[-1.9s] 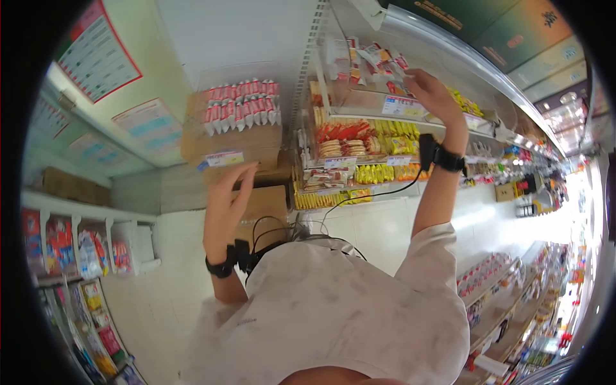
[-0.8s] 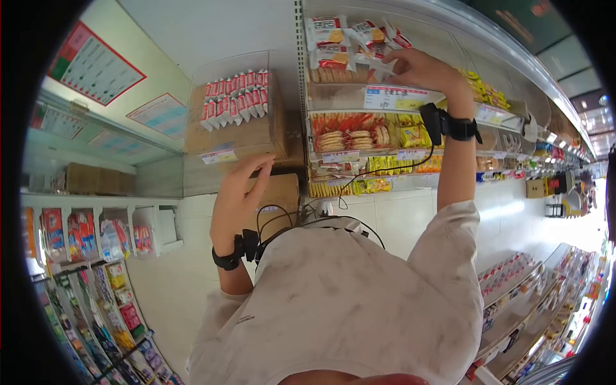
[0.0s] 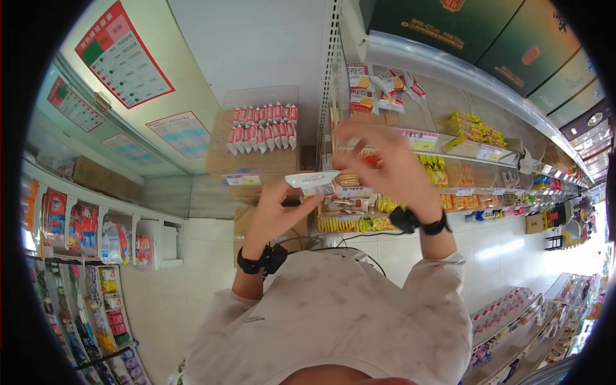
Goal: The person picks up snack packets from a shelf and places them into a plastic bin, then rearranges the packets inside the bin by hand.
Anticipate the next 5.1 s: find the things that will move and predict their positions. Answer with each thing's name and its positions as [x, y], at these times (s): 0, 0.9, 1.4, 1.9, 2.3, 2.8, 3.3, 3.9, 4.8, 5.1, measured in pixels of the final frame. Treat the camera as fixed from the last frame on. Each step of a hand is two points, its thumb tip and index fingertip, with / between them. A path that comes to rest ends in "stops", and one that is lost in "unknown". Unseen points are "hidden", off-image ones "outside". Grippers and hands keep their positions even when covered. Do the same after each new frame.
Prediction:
red and white snack packet: [314, 183] [260, 181] [292, 175] [283, 177] hidden hidden hidden hidden hidden hidden
red and white snack packet: hidden [379, 78] [325, 176] [276, 173] [267, 181] [261, 180] [268, 177] [265, 176] hidden hidden
red and white snack packet: [362, 100] [362, 100] [362, 100] [362, 100] [362, 100] [370, 110] [386, 145] [280, 169] [264, 175] [266, 178]
left hand: [318, 203]/[313, 173] [242, 173]/[257, 157] [278, 160]/[303, 152] [283, 176]/[282, 143] [271, 180]/[268, 151] [264, 179]/[260, 153] [274, 176]/[268, 150] [285, 182]/[271, 144] [255, 177]/[247, 153] [265, 184]/[247, 151]
right hand: [342, 155]/[345, 136] [380, 87]/[386, 75] [344, 190]/[353, 170] [300, 181]/[304, 163] [371, 109]/[367, 88] [371, 122]/[362, 105] [383, 161]/[394, 137] [294, 175]/[296, 162] [389, 101]/[389, 83] [382, 105]/[381, 92]

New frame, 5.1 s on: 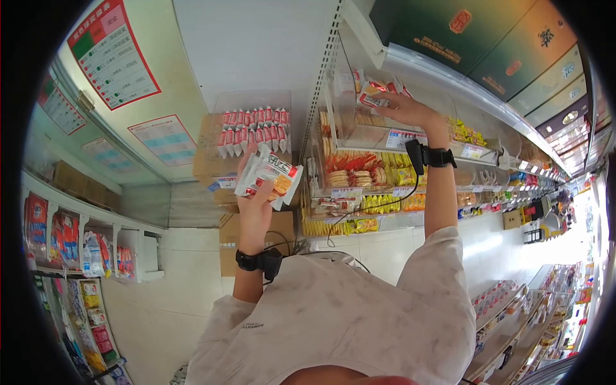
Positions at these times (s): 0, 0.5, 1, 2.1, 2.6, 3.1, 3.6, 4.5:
red and white snack packet: [270, 177] [279, 174] [298, 178] hidden hidden hidden hidden hidden
red and white snack packet: [375, 97] [404, 99] [318, 176] [244, 190] [235, 201] [230, 168] hidden hidden
left hand: [272, 182]/[251, 149] [283, 179]/[266, 146] [311, 184]/[299, 158] [245, 188]/[238, 176] [229, 204]/[223, 188] [203, 203]/[204, 190] [190, 201]/[196, 193] [233, 173]/[227, 159]
right hand: [377, 109]/[375, 97] [407, 102]/[416, 92] [331, 167]/[329, 145] [256, 188]/[255, 166] [239, 211]/[243, 188] [225, 187]/[238, 158] [222, 170]/[242, 162] [238, 165]/[252, 154]

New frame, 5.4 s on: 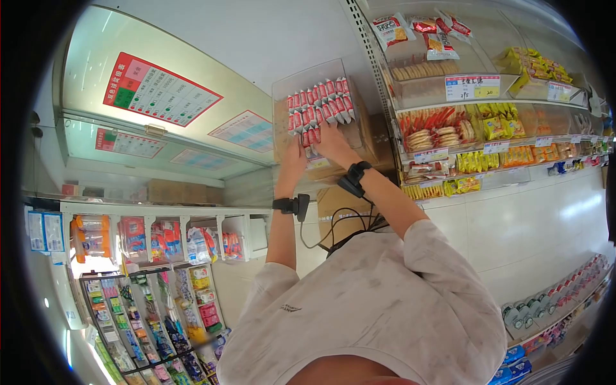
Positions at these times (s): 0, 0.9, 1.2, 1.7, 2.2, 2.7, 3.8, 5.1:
red and white snack packet: [448, 25] [448, 25] [448, 25] [448, 25] [448, 25] [448, 25] [445, 22] [336, 166]
red and white snack packet: [461, 29] [461, 29] [461, 29] [461, 29] [461, 29] [461, 29] [457, 24] [372, 169]
left hand: [304, 146]/[300, 135] [313, 147]/[308, 134] [314, 146]/[310, 135] [287, 159]/[289, 149] [298, 199]/[298, 191] [313, 205]/[316, 194] [327, 196]/[328, 183] [326, 177]/[329, 160]
right hand: [315, 144]/[324, 125] [315, 140]/[318, 132] [314, 133]/[317, 129] [322, 139]/[311, 131] [371, 160]/[362, 155] [438, 32]/[440, 12] [452, 45]/[434, 16] [365, 181]/[355, 155]

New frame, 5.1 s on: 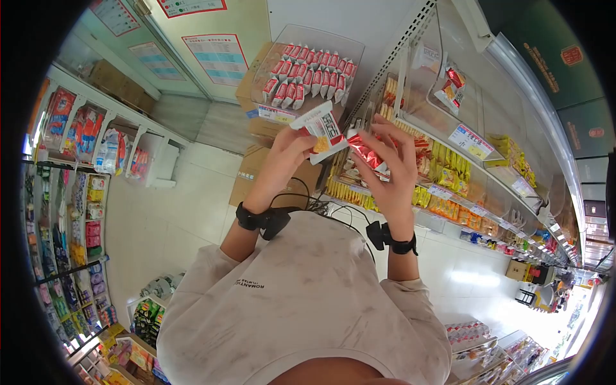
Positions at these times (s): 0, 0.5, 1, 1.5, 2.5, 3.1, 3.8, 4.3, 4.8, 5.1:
red and white snack packet: [369, 154] [345, 137] [330, 132] [326, 135] [333, 125] hidden hidden hidden hidden hidden
red and white snack packet: [449, 96] [449, 96] [449, 96] [453, 98] [450, 148] [334, 131] [322, 150] [318, 149] [312, 126] [341, 132]
red and white snack packet: [440, 62] [440, 62] [440, 62] [440, 62] [440, 62] [440, 62] [442, 65] [444, 67] [481, 98] [433, 162]
left hand: [309, 136]/[318, 122] [325, 130]/[340, 122] [323, 126]/[330, 117] [326, 137]/[325, 112] [328, 127]/[333, 102] [337, 138]/[333, 113] [331, 171]/[325, 125] [326, 165]/[317, 126] [317, 131]/[306, 110] [340, 134]/[339, 116]
right hand: [352, 160]/[365, 133] [343, 171]/[355, 143] [463, 135]/[469, 116] [452, 100]/[451, 93] [443, 174]/[472, 145] [353, 163]/[362, 122] [457, 73]/[456, 42] [442, 72]/[443, 53] [490, 114]/[497, 93] [433, 183]/[458, 159]

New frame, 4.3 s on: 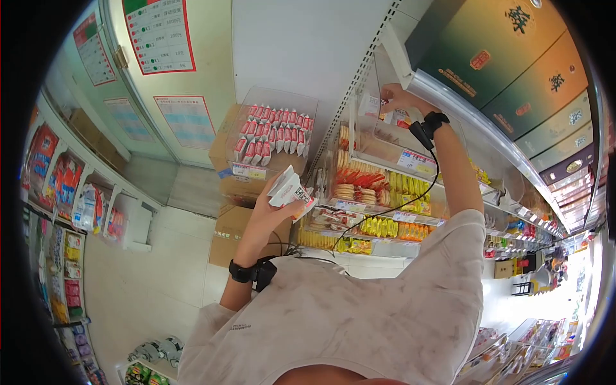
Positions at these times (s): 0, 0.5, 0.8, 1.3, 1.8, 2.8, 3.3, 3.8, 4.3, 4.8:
red and white snack packet: [292, 193] [284, 174] [308, 176] [318, 178] [296, 174] hidden hidden hidden [297, 183] [303, 192]
red and white snack packet: [386, 106] [415, 122] [388, 181] [324, 198] [287, 202] [291, 185] [297, 193] [309, 204] [296, 205] [278, 217]
red and white snack packet: [400, 120] [400, 120] [400, 120] [400, 120] [400, 120] [397, 123] [397, 116] [398, 109] [398, 100] [434, 163]
red and white snack packet: hidden hidden [385, 102] [385, 102] [385, 102] [384, 97] [384, 96] [386, 107] [404, 95] [433, 143]
left hand: [301, 203]/[288, 173] [289, 177]/[277, 161] [308, 177]/[305, 164] [324, 213]/[311, 169] [292, 212]/[291, 189] [291, 199]/[280, 165] [298, 200]/[284, 169] [313, 209]/[300, 175] [292, 216]/[287, 185] [276, 215]/[283, 196]
right hand: [385, 111]/[384, 94] [424, 133]/[428, 115] [389, 198]/[405, 175] [339, 211]/[348, 186] [390, 169]/[391, 150] [405, 131]/[403, 112] [387, 103]/[383, 90] [382, 113]/[388, 103] [396, 114]/[403, 92] [422, 160]/[439, 141]

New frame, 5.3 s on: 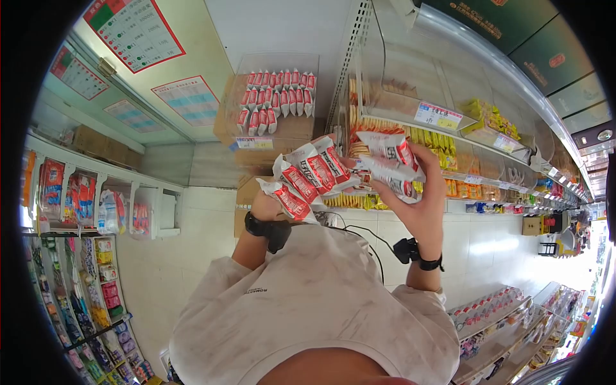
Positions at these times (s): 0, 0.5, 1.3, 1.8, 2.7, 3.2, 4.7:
red and white snack packet: [289, 200] [301, 189] [255, 118] [261, 104] hidden hidden hidden
red and white snack packet: [395, 179] [356, 153] [300, 108] [299, 102] [290, 108] [296, 132] [400, 82]
red and white snack packet: [390, 150] [346, 134] [295, 101] [292, 99] hidden hidden [414, 86]
left hand: [296, 194]/[299, 174] [294, 199]/[300, 172] [248, 119]/[256, 102] [248, 92]/[269, 87] [281, 96]/[289, 96] [299, 110]/[289, 110] [289, 116]/[277, 111]
right hand: [378, 183]/[407, 146] [343, 158]/[358, 124] [286, 110]/[295, 100] [289, 109]/[307, 84] [293, 112]/[295, 91] [293, 146]/[295, 116] [297, 143]/[295, 124]

